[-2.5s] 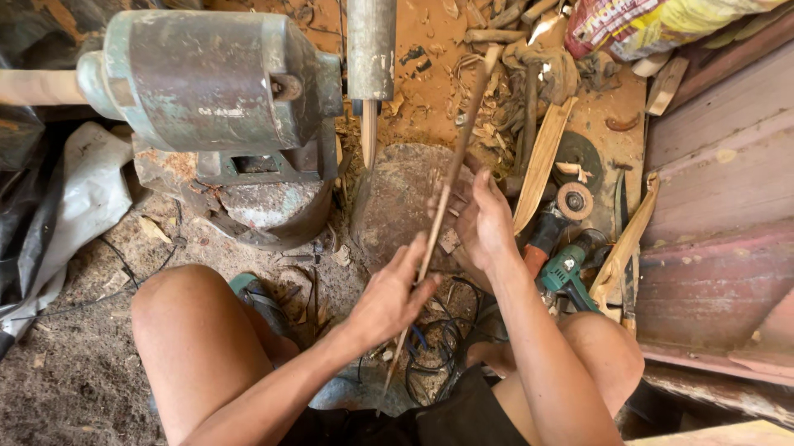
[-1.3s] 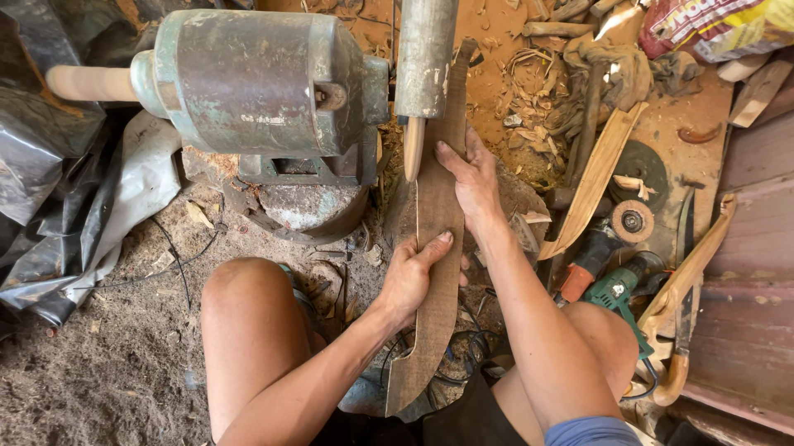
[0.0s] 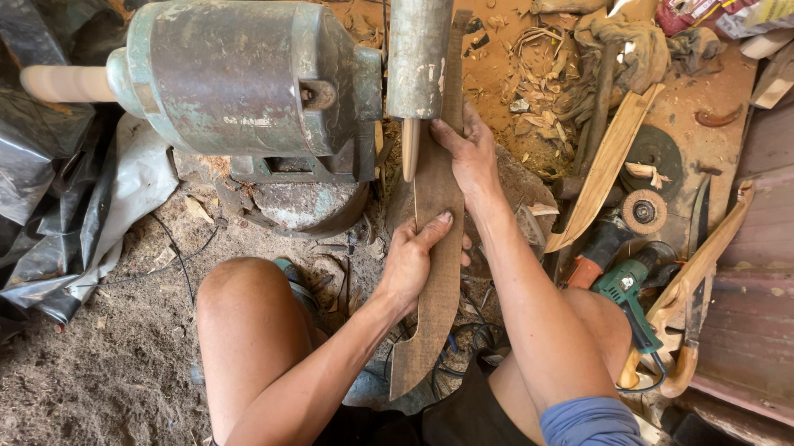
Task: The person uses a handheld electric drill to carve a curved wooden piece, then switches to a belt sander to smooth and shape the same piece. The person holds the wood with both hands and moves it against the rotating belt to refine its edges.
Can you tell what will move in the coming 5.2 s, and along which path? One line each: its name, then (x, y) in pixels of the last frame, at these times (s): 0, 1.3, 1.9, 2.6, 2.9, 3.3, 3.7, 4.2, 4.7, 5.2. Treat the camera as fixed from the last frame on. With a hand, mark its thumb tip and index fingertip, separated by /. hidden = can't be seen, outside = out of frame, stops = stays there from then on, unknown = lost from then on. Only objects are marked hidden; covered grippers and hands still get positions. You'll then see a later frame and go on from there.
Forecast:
dark flat blade-shaped wooden board: (437, 213) (441, 232) (439, 213) (487, 206) (481, 225) (492, 223) (470, 228) (504, 243) (468, 294) (494, 311)
pale curved wooden sheath half: (608, 164) (608, 164) (608, 164) (614, 161) (607, 157) (650, 139) (602, 185) (584, 206) stops
left hand: (448, 215)/(459, 228) (451, 238)/(463, 250) (449, 226)/(460, 239) (470, 274)/(459, 235) (475, 250)/(482, 235) (488, 216)/(483, 204) (477, 275)/(440, 222) (446, 272)/(466, 252) (454, 313)/(493, 301) (471, 291)/(459, 269)
right hand: (434, 126)/(454, 93) (434, 143)/(451, 109) (438, 136)/(454, 108) (564, 233)/(564, 237) (571, 218)/(575, 220) (571, 228)/(580, 234) (549, 264)/(569, 270) (571, 267)/(623, 222) (518, 344)/(517, 324) (497, 323)/(503, 288)

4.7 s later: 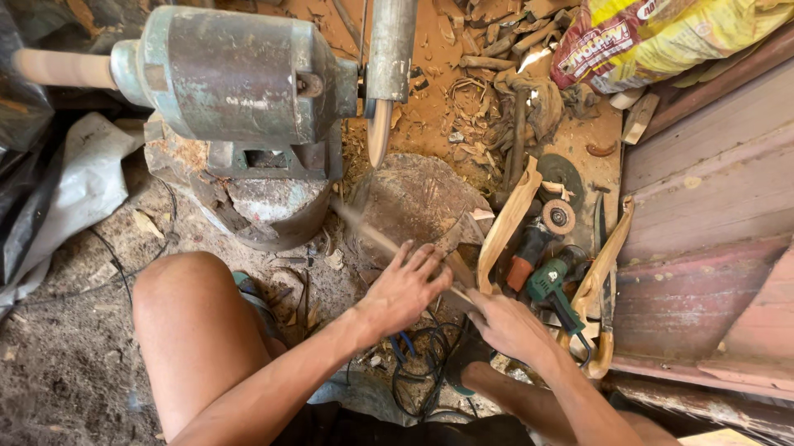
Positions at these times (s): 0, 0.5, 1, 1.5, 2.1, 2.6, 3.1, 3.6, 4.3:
dark flat blade-shaped wooden board: (428, 273) (452, 283) (427, 251) (426, 233) (409, 163) (385, 102) (391, 64) (391, 44) (394, 32)
left hand: (417, 286)/(450, 271) (431, 263)/(419, 254) (421, 240)/(427, 232) (419, 217)/(413, 199) (401, 217)/(411, 202) (377, 191)/(390, 187) (387, 176)/(398, 170) (362, 160)/(396, 151) (356, 156)/(398, 142)
right hand: (474, 315)/(472, 300) (455, 290)/(457, 266) (446, 238)/(439, 223) (442, 196)/(425, 195) (425, 136)/(409, 144) (400, 112)/(385, 119) (409, 82)/(391, 83) (416, 79)/(397, 84) (420, 79)/(399, 90)

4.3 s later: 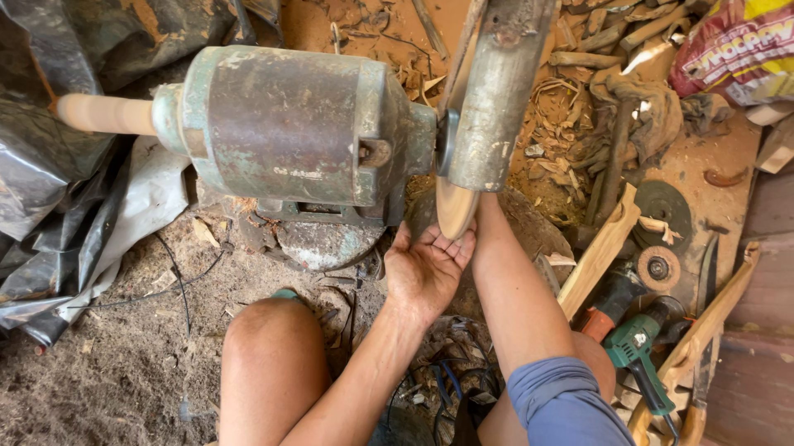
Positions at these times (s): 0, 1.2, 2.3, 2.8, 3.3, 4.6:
dark flat blade-shaped wooden board: (459, 77) (437, 251) (476, 335) (444, 275) (437, 318) (485, 410)
left hand: (403, 227)/(453, 222) (423, 402)/(440, 400) (451, 435)/(431, 390) (446, 340)/(456, 352) (438, 369)/(442, 383) outside
right hand: (484, 123)/(458, 132) (456, 246)/(444, 213) (504, 291)/(467, 276) (452, 173)/(442, 163) (449, 206)/(444, 179) (529, 320)/(511, 282)

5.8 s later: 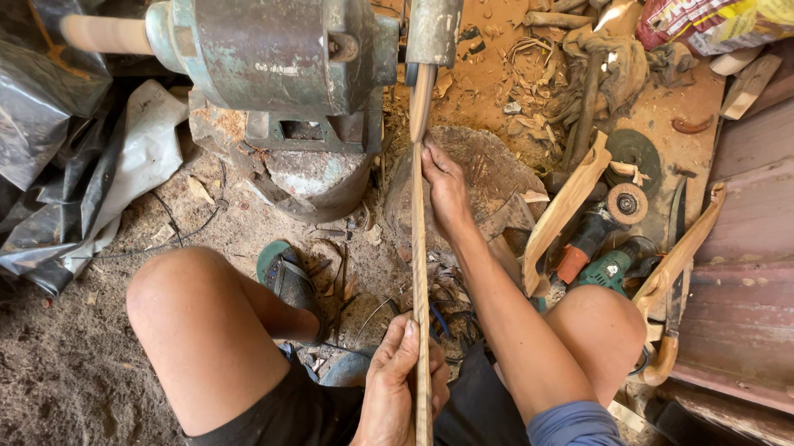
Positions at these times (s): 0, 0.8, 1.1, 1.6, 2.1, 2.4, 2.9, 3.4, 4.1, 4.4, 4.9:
dark flat blade-shaped wooden board: (419, 266) (548, 218) (563, 200) (560, 239) (512, 203) (442, 171) (429, 85) (427, 37) (427, 7) (432, 33) (426, 106)
left hand: (413, 323)/(425, 329) (428, 265)/(429, 235) (538, 288)/(559, 288) (532, 299)/(559, 297) (483, 324)/(503, 298) (431, 286)/(439, 274) (418, 209)/(422, 200) (419, 168)/(420, 158) (383, 148)/(418, 135) (413, 158)/(429, 153) (422, 237)/(429, 232)
right hand: (425, 151)/(422, 130) (528, 247)/(517, 187) (530, 193)/(539, 193) (538, 199)/(553, 198) (542, 162)/(500, 156) (457, 135)/(436, 133) (451, 90)/(430, 96) (453, 57)/(431, 59) (455, 49)/(433, 59) (451, 51)/(428, 63) (440, 110)/(420, 116)

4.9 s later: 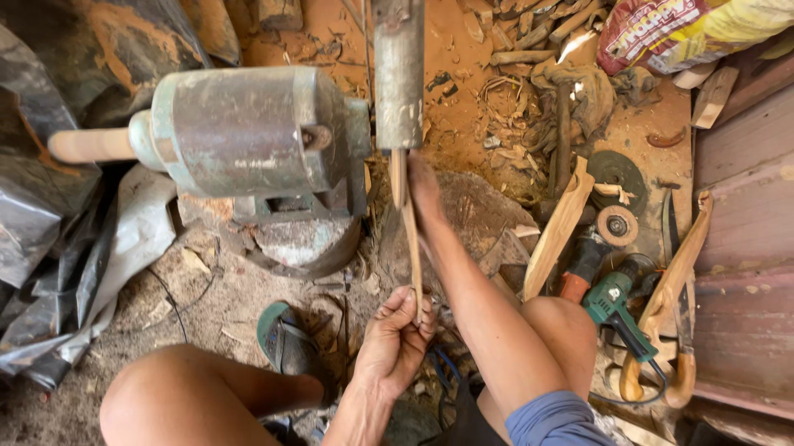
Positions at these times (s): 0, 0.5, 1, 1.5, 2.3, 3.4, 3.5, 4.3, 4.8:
dark flat blade-shaped wooden board: (402, 161) (446, 187) (444, 188) (435, 177) (405, 130) (404, 178) (406, 174) (430, 151) (415, 148)
left hand: (414, 296)/(420, 290) (441, 331)/(442, 314) (454, 310)/(457, 283) (448, 291)/(452, 270) (431, 230)/(422, 218) (433, 304)/(432, 299) (435, 292)/(434, 283) (447, 242)/(470, 272) (438, 227)/(458, 253)
right hand: (418, 157)/(399, 164) (469, 162)/(436, 160) (455, 148)/(429, 157) (444, 137)/(419, 145) (416, 104)/(396, 112) (417, 158)/(399, 174) (420, 152)/(403, 166) (429, 106)/(430, 98) (415, 104)/(416, 104)

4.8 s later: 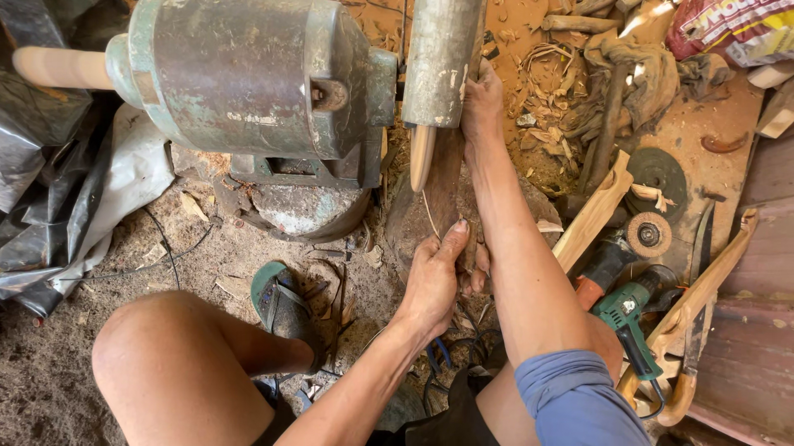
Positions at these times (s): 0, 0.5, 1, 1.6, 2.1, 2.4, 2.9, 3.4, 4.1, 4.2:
dark flat blade-shaped wooden board: (449, 124) (459, 118) (452, 129) (462, 117) (466, 116) (454, 136) (442, 176) (434, 213) (434, 224) (441, 216)
left hand: (461, 224)/(479, 258) (460, 212)/(469, 242) (470, 242)/(482, 275) (466, 227)/(471, 250) (467, 226)/(473, 247) (471, 250)/(480, 279) (473, 297)/(486, 341) (471, 347)/(484, 389) (478, 362)/(484, 399) (485, 362)/(488, 388)
right hand: (456, 67)/(457, 67) (464, 63)/(468, 55) (453, 76)/(452, 73) (469, 64)/(472, 58) (468, 60)/(471, 60) (458, 79)/(458, 79) (447, 112)/(445, 103) (432, 158)/(432, 146) (435, 158)/(432, 148) (449, 147)/(443, 140)

